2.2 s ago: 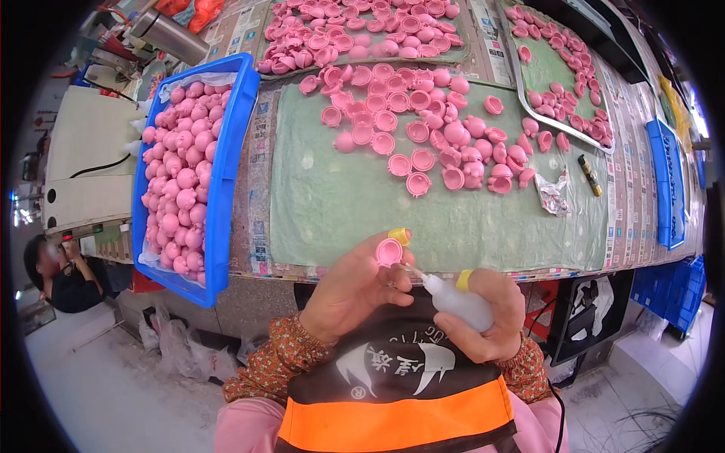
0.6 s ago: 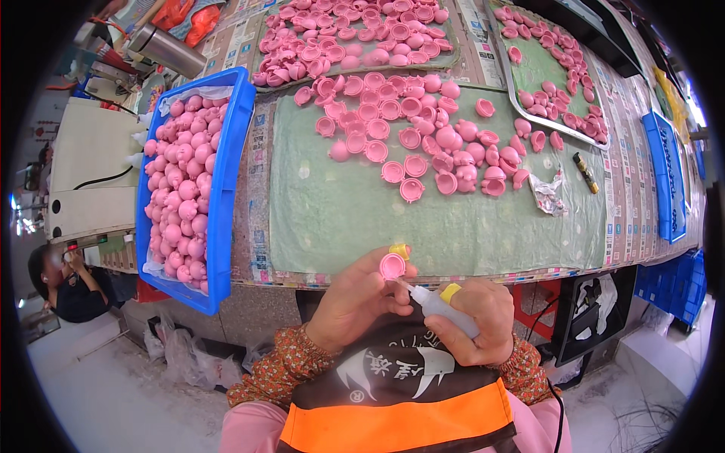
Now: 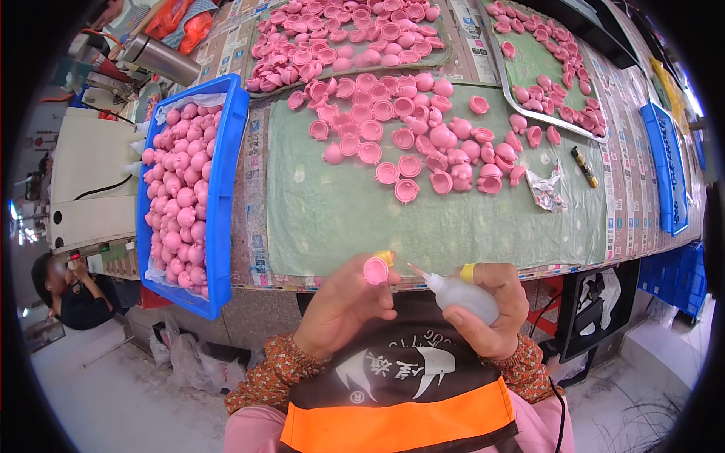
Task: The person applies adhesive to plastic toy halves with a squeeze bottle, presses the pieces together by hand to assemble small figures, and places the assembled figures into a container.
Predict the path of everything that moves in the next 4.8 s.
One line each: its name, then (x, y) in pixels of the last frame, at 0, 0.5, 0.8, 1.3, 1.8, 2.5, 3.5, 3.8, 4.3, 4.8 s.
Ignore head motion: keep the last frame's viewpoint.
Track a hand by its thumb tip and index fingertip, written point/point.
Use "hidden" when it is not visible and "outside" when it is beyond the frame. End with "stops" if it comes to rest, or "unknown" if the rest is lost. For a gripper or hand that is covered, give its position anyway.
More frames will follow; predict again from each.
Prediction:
translucent squeeze glue bottle: (464, 299) (455, 306) (445, 306) (439, 303) (436, 313) (436, 315) (441, 315) (443, 313) (558, 222) (591, 180)
pink plastic toy half: (375, 271) (363, 265) (371, 267) (371, 267) (366, 261) (375, 271) (378, 272) (376, 272) (373, 267) (366, 252)
left hand: (360, 275)/(388, 258) (352, 273)/(368, 242) (357, 273)/(376, 245) (354, 274)/(374, 247) (351, 268)/(367, 241) (349, 265)/(384, 255) (354, 268)/(382, 256) (353, 268)/(382, 256) (350, 268)/(379, 250) (349, 259)/(369, 233)
right hand: (443, 313)/(470, 274) (432, 320)/(457, 282) (420, 317)/(446, 284) (417, 312)/(441, 286) (415, 323)/(434, 296) (416, 326)/(435, 298) (422, 325)/(441, 297) (424, 329)/(440, 297) (562, 227)/(576, 197) (586, 185)/(601, 174)

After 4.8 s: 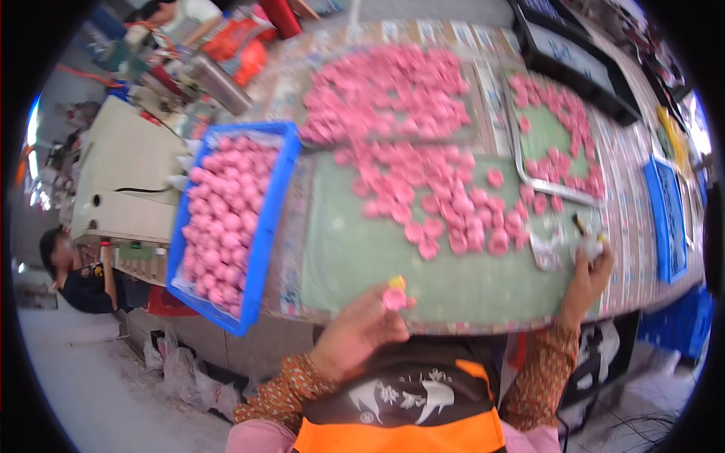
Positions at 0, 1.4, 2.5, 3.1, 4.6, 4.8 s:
pink plastic toy half: (394, 299) (404, 286) (426, 296) (425, 299) (415, 298) (409, 298)
crumpled white tissue: (547, 249) (542, 255) (446, 291) (461, 286) (546, 270) (541, 269)
left hand: (380, 302)/(397, 283) (387, 289)/(408, 276) (416, 300)/(433, 279) (415, 306)/(431, 286) (404, 303)/(420, 283) (394, 300)/(417, 284)
right hand: (585, 251)/(600, 241) (540, 260)/(548, 249) (444, 315)/(451, 297) (461, 306)/(470, 291) (546, 277)/(553, 263) (533, 270)/(546, 253)

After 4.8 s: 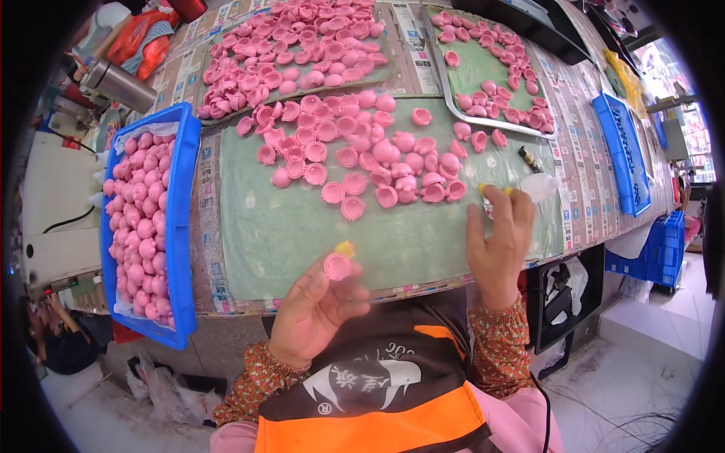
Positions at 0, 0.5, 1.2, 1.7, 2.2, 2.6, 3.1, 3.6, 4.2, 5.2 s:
pink plastic toy half: (336, 267) (333, 271) (347, 278) (365, 282) (366, 289) (371, 293) (361, 289) (357, 298) (356, 293) (360, 304)
pink plastic toy half: (457, 190) (458, 207) (454, 224) (389, 281) (374, 290) (377, 291) (367, 288) (363, 298) (361, 293) (365, 304)
left hand: (318, 274)/(343, 248) (309, 273)/(344, 252) (336, 288)/(348, 254) (359, 292)/(366, 262) (362, 299)/(366, 268) (366, 305)/(364, 278) (363, 303)/(362, 272) (357, 309)/(352, 282) (351, 301)/(352, 279) (356, 310)/(350, 290)
right hand: (479, 209)/(491, 187) (456, 212)/(467, 198) (461, 233)/(470, 218) (392, 296)/(403, 267) (378, 306)/(388, 276) (380, 310)/(387, 282) (374, 304)/(379, 281) (369, 308)/(370, 284) (367, 302)/(372, 278) (369, 312)/(373, 300)

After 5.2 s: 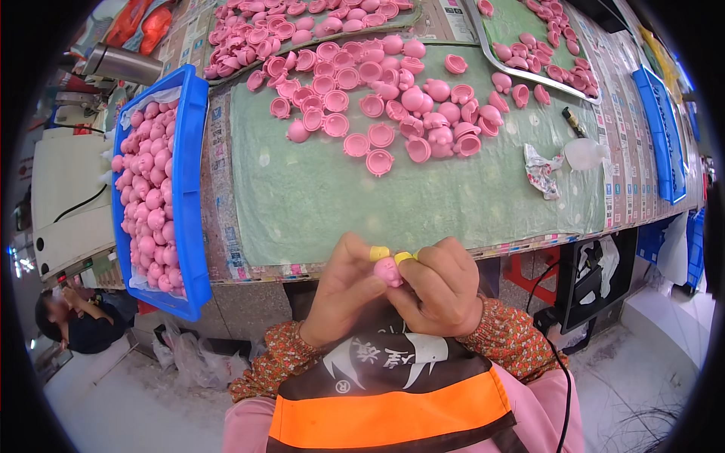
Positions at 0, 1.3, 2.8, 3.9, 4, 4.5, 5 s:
translucent squeeze glue bottle: (583, 154) (583, 154) (583, 154) (584, 155) (581, 154) (591, 174) (479, 188)
pink plastic toy half: (298, 131) (298, 131) (298, 131) (304, 135) (306, 141) (295, 152) hidden
left hand: (381, 279)/(375, 256) (374, 263)/(383, 244) (182, 278)/(173, 266) (308, 149)/(302, 126) (307, 151)/(302, 128) (288, 155)/(297, 149) (351, 219)/(339, 197)
right hand: (395, 280)/(401, 269) (389, 274)/(397, 250) (539, 201)/(535, 201) (577, 171)/(595, 158) (576, 166)/(593, 153) (585, 169)/(591, 159) (471, 195)/(488, 164)

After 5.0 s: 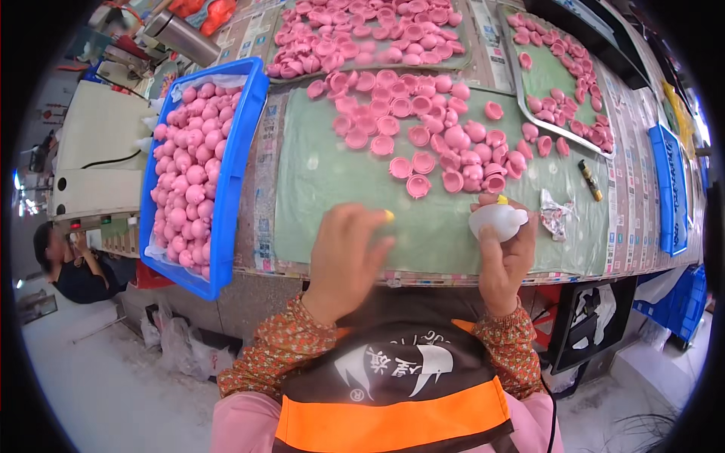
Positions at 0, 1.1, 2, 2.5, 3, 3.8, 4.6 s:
translucent squeeze glue bottle: (496, 222) (483, 225) (464, 253) (470, 276) (475, 279) (452, 314) (452, 308)
pink plastic toy half: hidden (356, 257) (429, 270) (432, 288) (391, 246) (399, 261) (400, 266)
left hand: (382, 234)/(375, 212) (361, 259)/(347, 247) (415, 257)/(425, 250) (417, 285)/(428, 267) (373, 251)/(404, 231) (385, 269)/(406, 238) (390, 272)/(411, 251)
right hand: (488, 228)/(506, 203) (472, 232)/(485, 210) (434, 260)/(457, 229) (442, 279)/(463, 245) (469, 290)/(487, 249) (434, 326)/(455, 307) (433, 321)/(454, 303)

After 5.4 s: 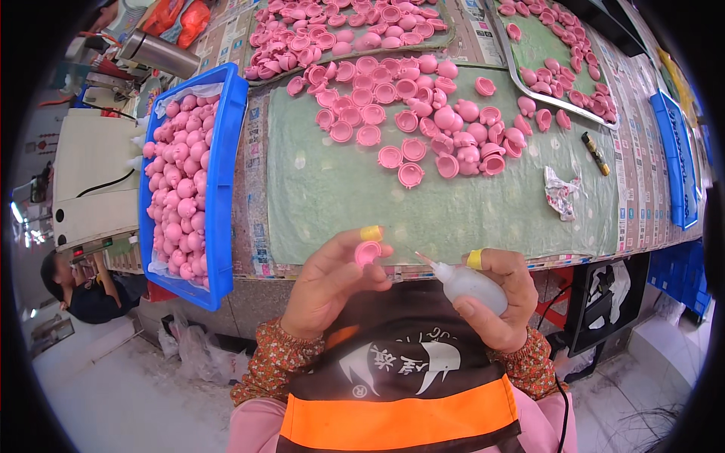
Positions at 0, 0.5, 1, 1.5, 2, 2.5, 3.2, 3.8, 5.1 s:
translucent squeeze glue bottle: (472, 290) (465, 297) (459, 301) (459, 302) (458, 304) (526, 239) (579, 173) stops
pink plastic toy half: (367, 254) (373, 247) (390, 258) (389, 260) (388, 260) (389, 257) (385, 248) (381, 243) (417, 261)
pink plastic toy half: (493, 164) (493, 164) (493, 164) (493, 164) (493, 164) (493, 164) (493, 164) (508, 174) (426, 262)
left hand: (358, 264)/(372, 233) (355, 251)/(382, 226) (370, 252)/(404, 244) (370, 253)/(403, 245) (375, 259)/(397, 242) (372, 257)/(397, 236) (369, 256)/(387, 227) (364, 247)/(386, 224) (415, 273)/(417, 238)
right hand: (456, 303)/(475, 260) (448, 309)/(467, 270) (438, 312)/(456, 281) (439, 314)/(456, 283) (439, 314)/(457, 286) (514, 246)/(539, 202) (581, 177)/(606, 169) (501, 179)/(515, 166) (430, 276)/(442, 244)

